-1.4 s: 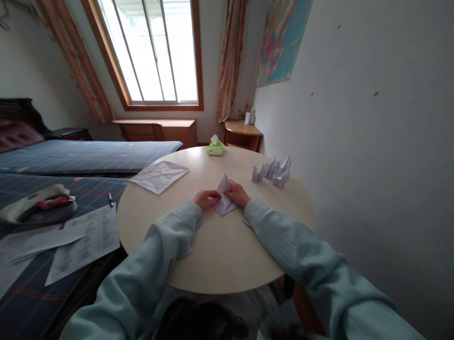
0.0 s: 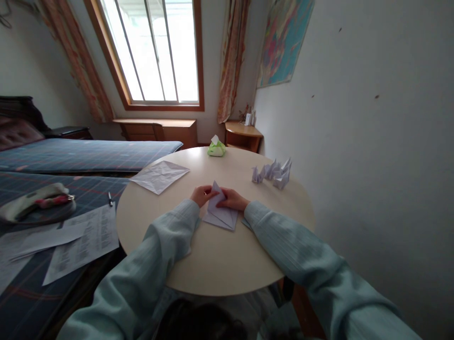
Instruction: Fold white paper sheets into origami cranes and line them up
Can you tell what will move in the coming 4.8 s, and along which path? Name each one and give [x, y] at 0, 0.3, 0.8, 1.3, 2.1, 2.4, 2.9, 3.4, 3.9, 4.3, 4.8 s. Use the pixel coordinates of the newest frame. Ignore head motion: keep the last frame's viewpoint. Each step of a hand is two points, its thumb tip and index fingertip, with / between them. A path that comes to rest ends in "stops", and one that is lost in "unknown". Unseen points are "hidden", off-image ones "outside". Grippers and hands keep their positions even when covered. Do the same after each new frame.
partly folded white origami paper: [219, 208] [217, 209] [215, 199] [216, 202] [215, 197] [215, 197] [220, 189] [207, 178] [216, 181] [224, 192] [223, 201]
left hand: [219, 193]/[214, 197] [217, 190]/[213, 192] [210, 196]/[207, 198] [209, 196]/[211, 192] unknown
right hand: [217, 206]/[213, 195] [216, 204]/[212, 194] [221, 195]/[220, 194] [222, 194]/[219, 189] [223, 192]/[225, 186] [222, 193]/[221, 190] [230, 182]/[228, 181] [223, 185]/[226, 177] [227, 184]/[228, 179] [230, 183]/[230, 179] [224, 191]/[226, 184]

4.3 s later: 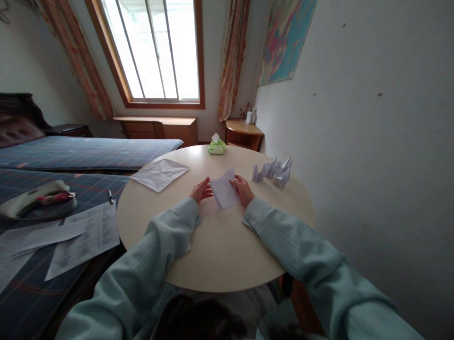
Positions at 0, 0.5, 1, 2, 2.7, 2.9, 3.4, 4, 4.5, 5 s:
partly folded white origami paper: [224, 190] [223, 199] [217, 197] [219, 197] [220, 196] [219, 196] [215, 196] [216, 196] [221, 189] [221, 189]
left hand: [209, 177]/[215, 181] [218, 196]/[216, 184] [216, 197]/[217, 184] [219, 213]/[220, 189] [220, 199]/[222, 191] [219, 195]/[220, 192] [212, 187]/[209, 196] [208, 187]/[210, 187] [211, 190]/[219, 187] [223, 202]/[223, 191]
right hand: [231, 181]/[230, 177] [224, 189]/[226, 182] [222, 191]/[217, 189] [224, 191]/[218, 189] [220, 187]/[217, 189] [222, 184]/[218, 189] [215, 200]/[214, 191] [221, 191]/[221, 193] [228, 185]/[227, 187] [227, 187]/[223, 183]

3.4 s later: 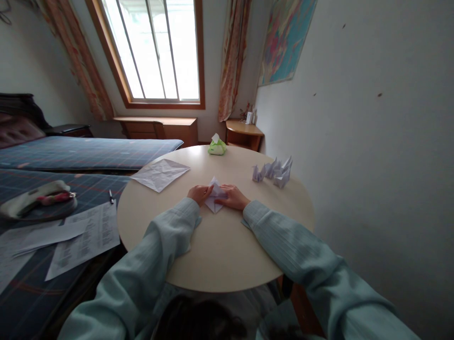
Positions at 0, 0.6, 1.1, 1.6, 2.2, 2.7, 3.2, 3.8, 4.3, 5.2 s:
partly folded white origami paper: [215, 196] [216, 196] [222, 190] [221, 189] [220, 189] [220, 190] [219, 190] [218, 190] [211, 185] [214, 189]
left hand: [213, 187]/[209, 196] [209, 188]/[210, 187] [211, 190]/[219, 187] [223, 202]/[223, 192] [223, 203]/[222, 192] [224, 202]/[222, 191] [222, 200]/[223, 191] [221, 199]/[221, 188] [217, 194]/[214, 182] [215, 199]/[215, 179]
right hand: [215, 200]/[214, 191] [221, 192]/[221, 193] [228, 186]/[228, 187] [227, 188]/[223, 183] [225, 187]/[220, 184] [224, 187]/[218, 184] [225, 186]/[220, 183] [225, 186]/[221, 183] [229, 191]/[217, 189] [223, 191]/[221, 190]

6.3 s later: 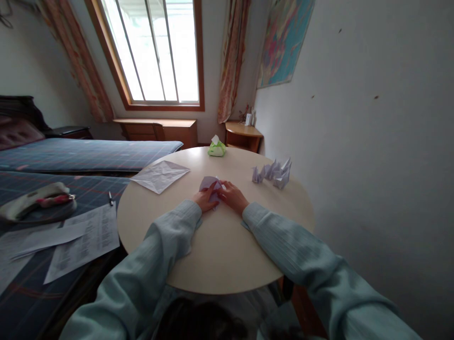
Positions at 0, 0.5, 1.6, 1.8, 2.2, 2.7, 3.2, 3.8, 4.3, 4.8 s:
partly folded white origami paper: [211, 188] [211, 187] [209, 197] stops
left hand: [217, 203]/[214, 182] [218, 203]/[215, 181] [220, 199]/[220, 195] [219, 198]/[219, 195] [219, 202]/[219, 196] [218, 201]/[220, 198] [216, 195]/[219, 194] [218, 196]/[217, 198] [215, 200]/[218, 196] [215, 194]/[216, 194]
right hand: [220, 195]/[217, 193] [221, 195]/[213, 184] [217, 206]/[215, 187] [216, 207]/[215, 187] [216, 209]/[215, 187] [215, 210]/[213, 189] [215, 210]/[216, 186] [215, 210]/[216, 186] [215, 209]/[216, 187] [215, 204]/[213, 191]

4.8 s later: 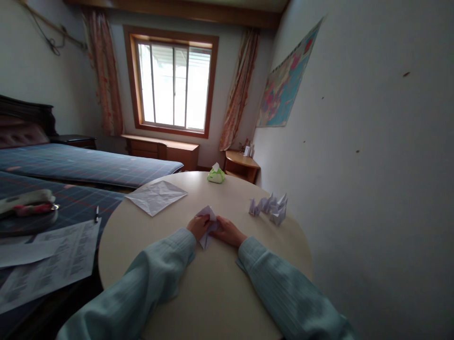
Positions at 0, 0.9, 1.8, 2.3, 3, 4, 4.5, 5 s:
partly folded white origami paper: [206, 227] [205, 234] [208, 226] [207, 235] [205, 237] [219, 217] [215, 214] [217, 219]
right hand: [210, 234]/[209, 219] [212, 232]/[207, 228] [217, 223]/[218, 229] [212, 232]/[211, 232] [212, 228]/[212, 233] [224, 220]/[227, 218] [222, 220]/[225, 220] [222, 221]/[224, 216]

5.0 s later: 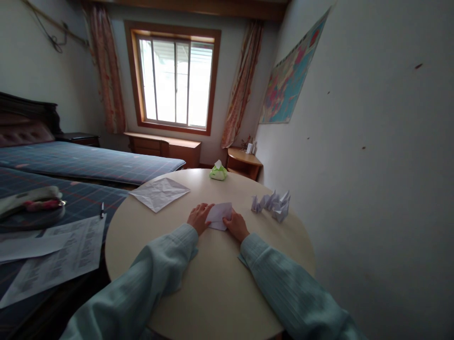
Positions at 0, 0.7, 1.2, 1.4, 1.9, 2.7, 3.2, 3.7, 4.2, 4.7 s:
left hand: [209, 222]/[214, 207] [209, 220]/[212, 221] [209, 221]/[212, 221] [209, 221]/[211, 222] [210, 221]/[212, 224] [211, 221]/[212, 225] [210, 221]/[213, 222] [210, 220]/[213, 220] [209, 220]/[211, 219] [208, 218]/[208, 220]

